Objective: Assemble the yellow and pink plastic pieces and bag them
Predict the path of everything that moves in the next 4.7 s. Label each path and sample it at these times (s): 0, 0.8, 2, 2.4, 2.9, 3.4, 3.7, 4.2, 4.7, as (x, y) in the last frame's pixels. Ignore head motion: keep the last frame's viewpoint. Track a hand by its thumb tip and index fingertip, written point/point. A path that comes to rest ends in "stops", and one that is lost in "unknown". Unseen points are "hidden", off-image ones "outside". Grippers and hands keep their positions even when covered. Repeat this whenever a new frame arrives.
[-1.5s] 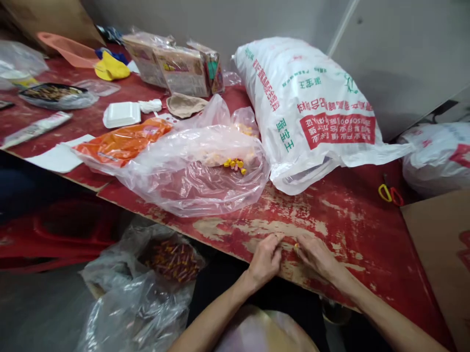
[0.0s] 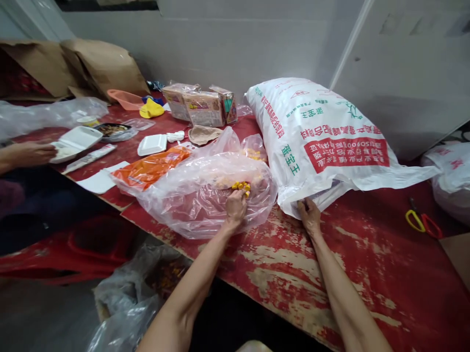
pink plastic piece with yellow cap: hidden (273, 265) hidden (252, 287) (178, 291) hidden hidden hidden hidden
pink plastic piece with yellow cap: hidden hidden hidden hidden hidden hidden hidden (265, 235) (279, 272)
small clear plastic tube: (306, 205) (288, 268) hidden hidden hidden hidden hidden hidden hidden
small clear plastic tube: hidden hidden hidden hidden hidden hidden (315, 211) (289, 243) (287, 279)
left hand: (245, 195)/(248, 195) (270, 263)/(269, 262) (286, 278)/(293, 259) (252, 292)/(257, 290) (179, 294)/(180, 288) (232, 205)/(236, 201) (237, 184)/(238, 185) (262, 236)/(261, 238) (273, 274)/(281, 269)
right hand: (300, 202)/(301, 200) (286, 274)/(280, 264) (300, 271)/(304, 278) (257, 280)/(258, 286) (305, 210)/(304, 207) (304, 192)/(303, 184) (307, 208)/(307, 202) (295, 243)/(289, 236) (281, 279)/(274, 267)

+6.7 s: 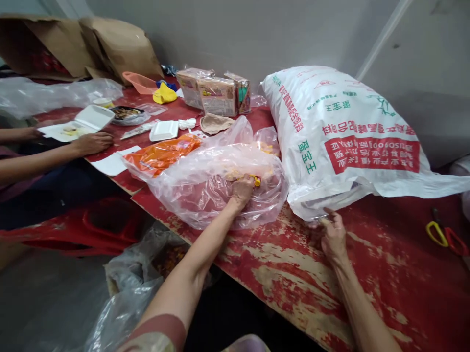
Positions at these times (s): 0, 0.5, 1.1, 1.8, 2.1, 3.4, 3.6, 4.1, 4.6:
pink plastic piece with yellow cap: hidden (278, 245) (287, 277) (306, 290) (237, 285) hidden hidden hidden hidden
pink plastic piece with yellow cap: hidden hidden hidden hidden hidden (265, 217) (283, 247) (299, 283) (250, 280)
small clear plastic tube: (326, 219) (292, 245) (298, 286) hidden hidden hidden hidden hidden hidden
small clear plastic tube: hidden hidden hidden hidden hidden (312, 226) (296, 252) hidden hidden
left hand: (250, 181)/(252, 182) (275, 243)/(273, 241) (278, 282)/(290, 282) (296, 299)/(308, 277) (240, 288)/(246, 281) (263, 220)/(259, 216) (282, 249)/(280, 245) (292, 279)/(298, 289) (286, 277)/(296, 264)
right hand: (321, 217)/(324, 211) (298, 246)/(295, 236) (294, 286)/(286, 276) (309, 291)/(311, 297) (307, 248)/(302, 246) (308, 228)/(305, 219) (297, 258)/(292, 249) (302, 284)/(303, 285) (309, 272)/(312, 278)

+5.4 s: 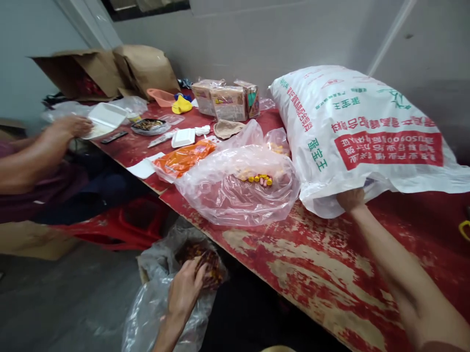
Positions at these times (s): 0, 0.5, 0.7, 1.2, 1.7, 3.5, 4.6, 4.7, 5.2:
pink plastic piece with yellow cap: hidden hidden hidden (298, 229) (305, 254) hidden hidden hidden hidden
pink plastic piece with yellow cap: hidden hidden hidden hidden hidden hidden (299, 244) (302, 250) (320, 271)
small clear plastic tube: hidden hidden hidden (315, 233) (318, 257) hidden hidden hidden hidden
left hand: (206, 261)/(208, 257) (268, 187)/(270, 185) (270, 181)/(273, 181) (296, 232)/(295, 228) (297, 255)/(301, 240) (251, 203)/(254, 204) (293, 243)/(294, 247) (293, 250)/(299, 254) (310, 277)/(315, 285)
right hand: (338, 188)/(336, 183) (333, 190)/(336, 188) (341, 199)/(346, 195) (323, 234)/(324, 230) (314, 260)/(310, 253) (319, 196)/(322, 195) (308, 251)/(304, 246) (310, 256)/(306, 252) (324, 275)/(328, 279)

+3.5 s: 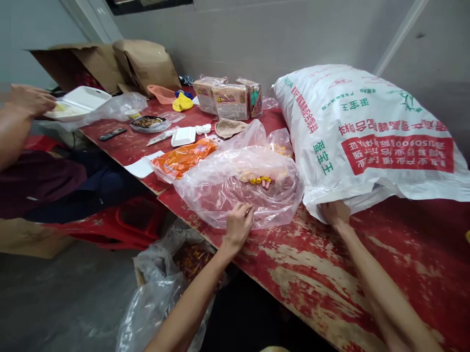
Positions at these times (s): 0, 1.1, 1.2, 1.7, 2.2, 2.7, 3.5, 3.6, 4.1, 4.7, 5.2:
pink plastic piece with yellow cap: hidden (303, 252) (305, 259) (324, 281) (269, 280) (212, 278) hidden hidden hidden hidden hidden
pink plastic piece with yellow cap: hidden hidden hidden hidden hidden hidden hidden hidden (297, 240) (315, 275) (300, 276)
small clear plastic tube: hidden hidden hidden hidden hidden hidden (334, 228) (330, 236) (314, 251) (324, 284) hidden
left hand: (253, 208)/(256, 209) (297, 251)/(298, 256) (297, 259)/(303, 264) (313, 287)/(319, 296) (307, 287)/(322, 272) (211, 282)/(215, 274) (269, 187)/(273, 186) (269, 190)/(272, 189) (293, 240)/(289, 241) (305, 275)/(316, 278) (288, 267)/(301, 255)
right hand: (323, 201)/(326, 199) (312, 260)/(307, 254) (314, 266)/(310, 260) (328, 285)/(332, 290) (321, 283)/(319, 284) (338, 211)/(337, 206) (325, 226)/(325, 218) (321, 231)/(318, 224) (314, 253)/(310, 245) (314, 277)/(310, 273) (324, 288)/(330, 296)

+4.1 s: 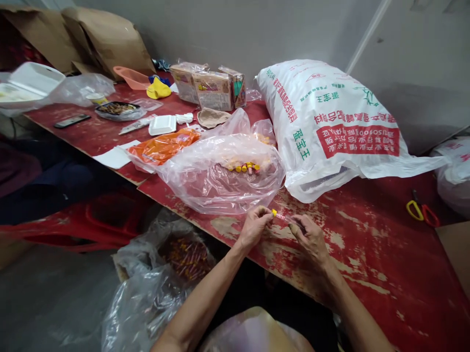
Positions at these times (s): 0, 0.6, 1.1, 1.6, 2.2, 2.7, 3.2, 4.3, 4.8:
pink plastic piece with yellow cap: (278, 215) (293, 243) (282, 244) (269, 246) hidden hidden hidden hidden hidden
pink plastic piece with yellow cap: hidden hidden hidden hidden hidden hidden hidden (280, 231) (293, 244)
small clear plastic tube: (293, 223) (300, 248) hidden hidden hidden hidden hidden hidden hidden
small clear plastic tube: hidden hidden hidden hidden hidden hidden (301, 220) (291, 236) hidden
left hand: (275, 215)/(272, 217) (286, 243)/(295, 244) (272, 240)/(282, 228) (264, 251)/(271, 246) (230, 199)/(233, 198) (252, 170)/(252, 166) (253, 179)/(255, 179) (279, 229)/(275, 226) (284, 253)/(298, 250)
right hand: (292, 225)/(289, 220) (293, 244)/(290, 242) (302, 255)/(306, 261) (289, 231)/(283, 236) (332, 173)/(332, 171) (320, 185)/(323, 180) (299, 220)/(297, 213) (286, 236)/(281, 233) (295, 245)/(296, 247)

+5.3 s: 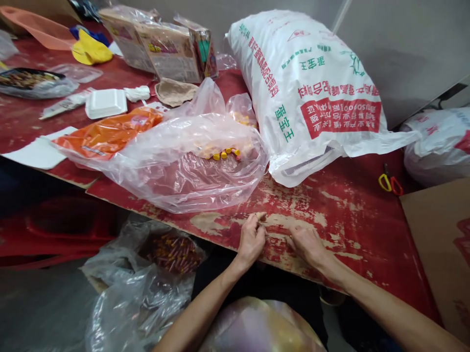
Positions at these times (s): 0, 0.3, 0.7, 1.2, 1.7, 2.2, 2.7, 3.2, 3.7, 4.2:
pink plastic piece with yellow cap: (274, 239) (270, 243) (157, 277) hidden hidden hidden hidden hidden hidden hidden
pink plastic piece with yellow cap: hidden hidden hidden hidden hidden (226, 165) (265, 220) (288, 236) (243, 248) (173, 266)
small clear plastic tube: hidden hidden hidden hidden (295, 196) (281, 203) (276, 223) hidden hidden hidden
left hand: (261, 228)/(268, 214) (272, 251)/(280, 237) (169, 268)/(172, 262) (224, 160)/(223, 160) (222, 158)/(221, 157) (222, 166)/(223, 168) (255, 219)/(261, 221) (263, 233)/(270, 234) (275, 241)/(283, 225) (183, 262)/(186, 255)
right hand: (290, 237)/(291, 237) (273, 238)/(271, 244) (295, 175)/(293, 173) (285, 173)/(285, 167) (288, 196)/(289, 192) (277, 203)/(274, 196) (272, 225)/(267, 221) (288, 236)/(292, 239) (281, 232)/(282, 238) (301, 169)/(299, 166)

